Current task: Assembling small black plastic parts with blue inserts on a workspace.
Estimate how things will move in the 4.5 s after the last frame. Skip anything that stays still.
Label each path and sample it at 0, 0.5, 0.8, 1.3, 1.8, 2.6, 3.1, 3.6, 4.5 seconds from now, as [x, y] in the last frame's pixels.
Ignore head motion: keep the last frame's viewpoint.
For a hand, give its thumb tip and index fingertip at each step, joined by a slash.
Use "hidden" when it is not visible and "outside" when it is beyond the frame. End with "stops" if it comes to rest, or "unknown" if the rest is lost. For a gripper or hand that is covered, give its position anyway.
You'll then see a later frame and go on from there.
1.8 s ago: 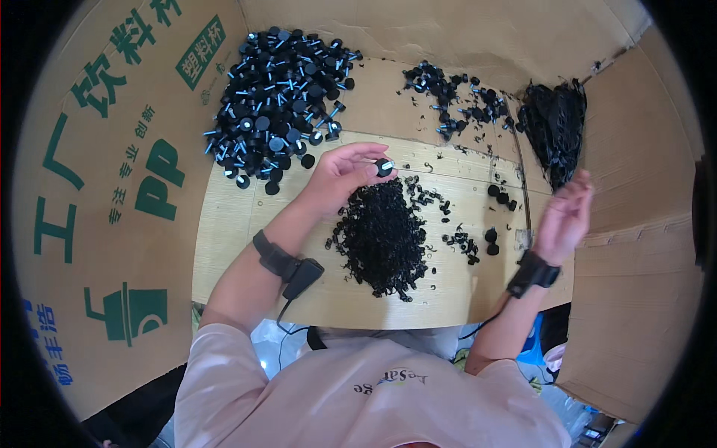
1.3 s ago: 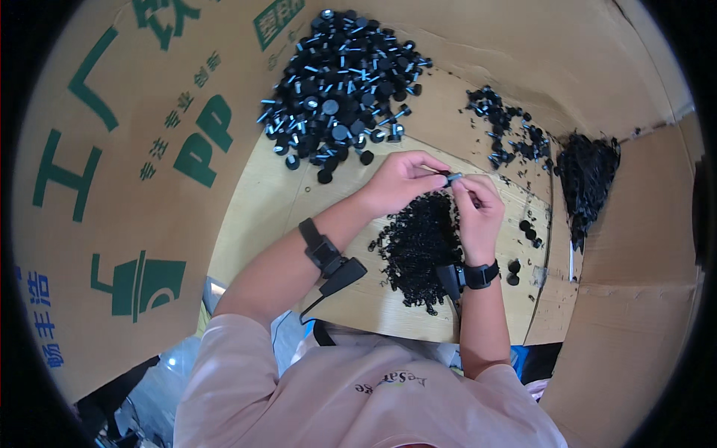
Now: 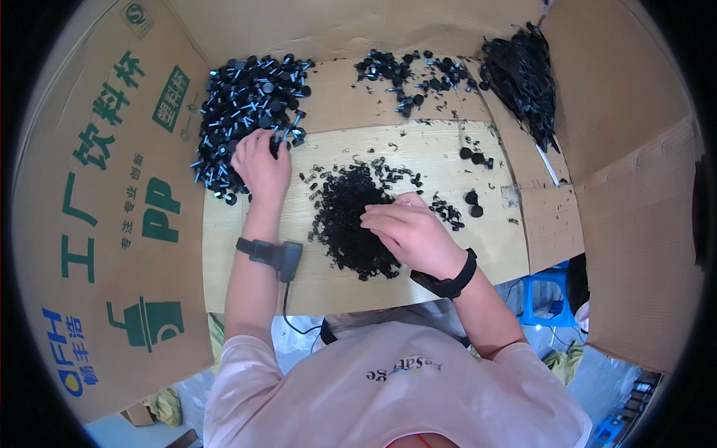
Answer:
black knob with blue threaded stud: [472, 198] [466, 195] [432, 178] [337, 152] [347, 170] [346, 164] [345, 167] [349, 173] [346, 166]
left hand: [281, 145]/[270, 134] [303, 152]/[304, 148] [325, 163]/[326, 157] [336, 160]/[333, 143] [335, 159]/[340, 153] [342, 173]/[339, 152] [342, 176]/[345, 154] [343, 179]/[350, 160] [342, 170]/[341, 152]
right hand: [381, 230]/[370, 223] [468, 201]/[477, 187] [431, 185]/[436, 177] [355, 166]/[350, 145] [356, 173]/[351, 158] [357, 168]/[352, 156] [356, 171]/[352, 162] [359, 172]/[355, 164] [368, 157]/[362, 151]

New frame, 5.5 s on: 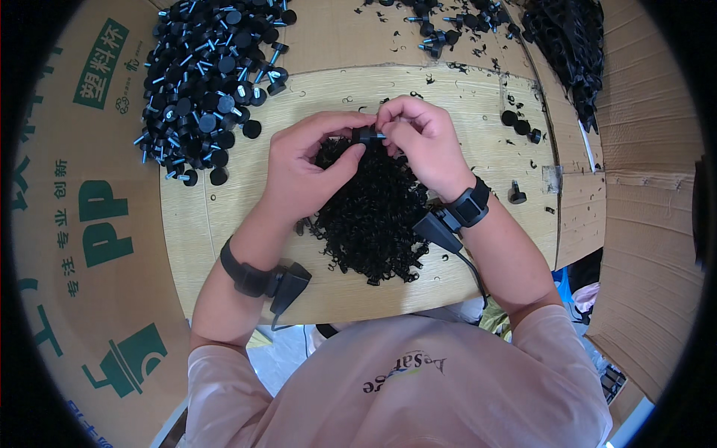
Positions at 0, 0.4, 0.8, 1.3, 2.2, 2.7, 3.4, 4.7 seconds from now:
black knob with blue threaded stud: [365, 136] [349, 125] [362, 128] [330, 102] [376, 146] [337, 110] [306, 96] hidden
left hand: [359, 140]/[365, 120] [337, 112]/[340, 104] [353, 128]/[353, 110] [326, 119]/[317, 90] [373, 158]/[374, 135] [335, 125]/[328, 99] [293, 100]/[298, 79] [348, 133]/[352, 122]
right hand: [380, 127]/[374, 123] [365, 138]/[359, 111] [370, 131]/[369, 125] [463, 95]/[461, 98] [390, 147]/[390, 147] [593, 112]/[581, 107] [441, 165]/[440, 166] [507, 200]/[511, 188]

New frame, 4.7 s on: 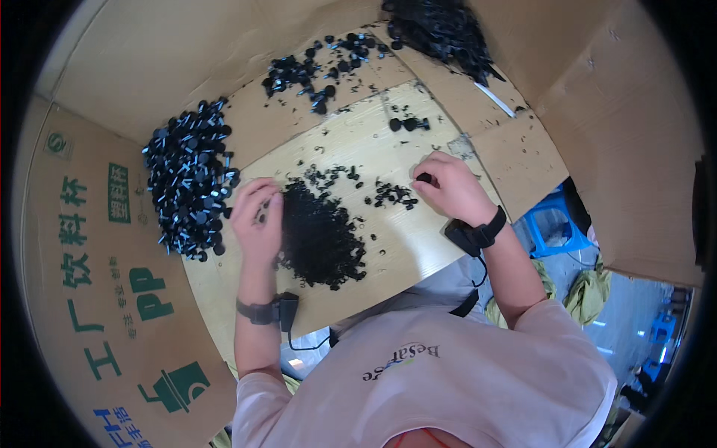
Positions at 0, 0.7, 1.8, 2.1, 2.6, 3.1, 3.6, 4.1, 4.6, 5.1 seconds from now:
black knob with blue threaded stud: [425, 178] [287, 183] [290, 188] [297, 194] [286, 190] [287, 193] [299, 197] [295, 192] [285, 185] [275, 180]
left hand: [276, 195]/[275, 188] [281, 188]/[278, 176] [294, 195]/[288, 186] [300, 201]/[289, 189] [294, 200]/[281, 187] [276, 191]/[270, 177] [294, 196]/[280, 185] [301, 200]/[283, 185] [291, 192]/[276, 181] [282, 189]/[269, 176]
right hand: [418, 187]/[418, 176] [291, 188]/[284, 178] [294, 183]/[307, 189] [296, 179]/[305, 189] [295, 176]/[302, 193] [291, 197]/[288, 183] [297, 186]/[302, 188] [296, 175]/[305, 187] [296, 186]/[299, 187] [390, 79]/[382, 84]

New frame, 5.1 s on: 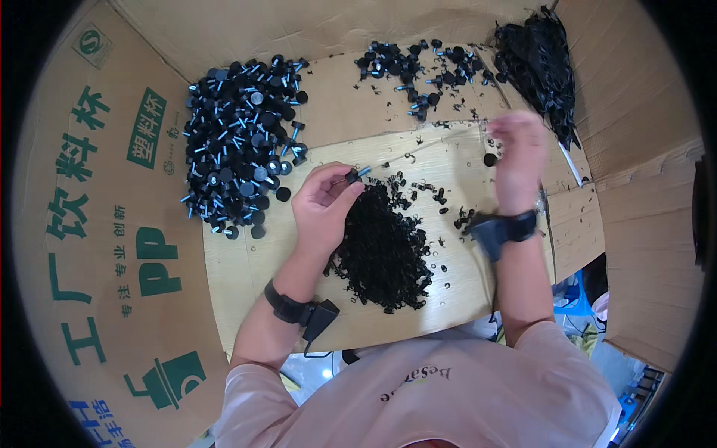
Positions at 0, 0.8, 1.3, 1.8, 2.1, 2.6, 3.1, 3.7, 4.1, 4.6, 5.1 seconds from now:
black knob with blue threaded stud: [355, 176] [374, 193] [371, 192] [259, 127] [254, 137] hidden hidden hidden hidden hidden hidden
black knob with blue threaded stud: [501, 164] [501, 164] [501, 164] [501, 164] [500, 165] [494, 165] [378, 180] [374, 186] [375, 189] [372, 186] [368, 182]
left hand: [359, 189]/[349, 169] [381, 206]/[362, 186] [374, 200]/[371, 181] [263, 132]/[253, 129] [263, 132]/[249, 122] [357, 180]/[357, 173] [366, 183]/[361, 164] [377, 193]/[370, 185] [378, 196]/[373, 175] [378, 195]/[372, 173] [372, 190]/[368, 165]
right hand: [513, 118]/[504, 119] [386, 196]/[382, 190] [398, 201]/[391, 201] [401, 270]/[392, 258] [505, 183]/[503, 166] [491, 177]/[493, 163] [379, 187]/[375, 175] [379, 183]/[382, 187] [379, 176]/[379, 186] [377, 174]/[381, 187] [375, 179]/[374, 174]

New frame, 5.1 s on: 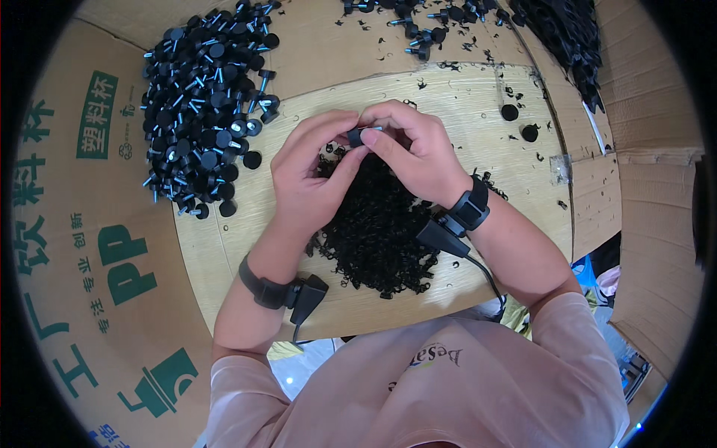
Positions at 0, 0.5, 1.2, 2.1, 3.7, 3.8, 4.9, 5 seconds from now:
left hand: [363, 148]/[355, 117] [365, 153]/[366, 129] [347, 136]/[341, 114] [335, 119]/[343, 150] [335, 124]/[337, 125] [334, 123]/[336, 125] [358, 143]/[350, 125] [363, 150]/[356, 124]
right hand: [365, 134]/[365, 127] [380, 121]/[373, 131] [369, 140]/[357, 117] [373, 151]/[360, 138] [364, 149]/[353, 127] [365, 147]/[355, 128] [369, 144]/[362, 130] [371, 139]/[366, 131]

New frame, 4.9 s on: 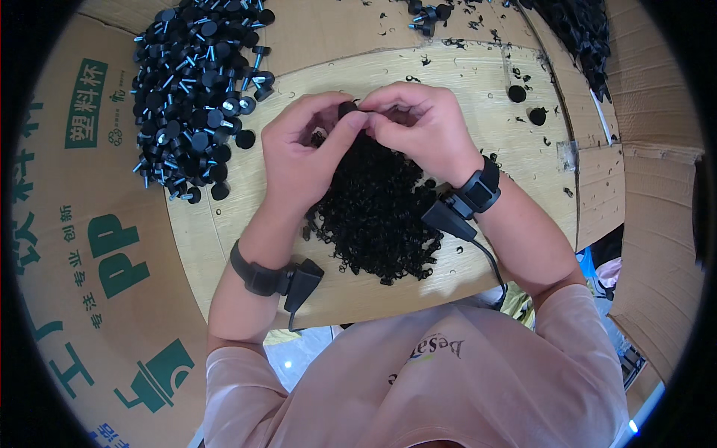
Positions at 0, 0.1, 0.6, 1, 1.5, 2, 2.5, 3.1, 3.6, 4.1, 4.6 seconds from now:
black knob with blue threaded stud: [350, 111] [356, 113] [359, 114] [377, 124] [324, 187] [379, 248] [395, 224] [440, 246] [228, 106] [235, 87] hidden
black knob with blue threaded stud: [516, 94] [516, 94] [516, 94] [516, 94] [516, 94] [516, 94] [516, 94] [516, 94] [516, 94] [518, 90] [473, 78]
left hand: [357, 120]/[348, 101] [362, 127]/[356, 99] [353, 126]/[357, 103] [362, 139]/[372, 124] [327, 203]/[309, 178] [347, 254]/[361, 219] [394, 235]/[386, 208] [429, 253]/[430, 245] [243, 96]/[230, 83] [244, 81]/[232, 69] [352, 106]/[354, 84]
right hand: [369, 121]/[361, 107] [372, 116]/[366, 108] [375, 112]/[369, 102] [383, 113]/[377, 118] [668, 89]/[653, 74] [582, 197]/[581, 173] [434, 242]/[434, 234] [549, 172]/[549, 171] [395, 220]/[401, 211] [523, 99]/[524, 81] [487, 89]/[489, 65]

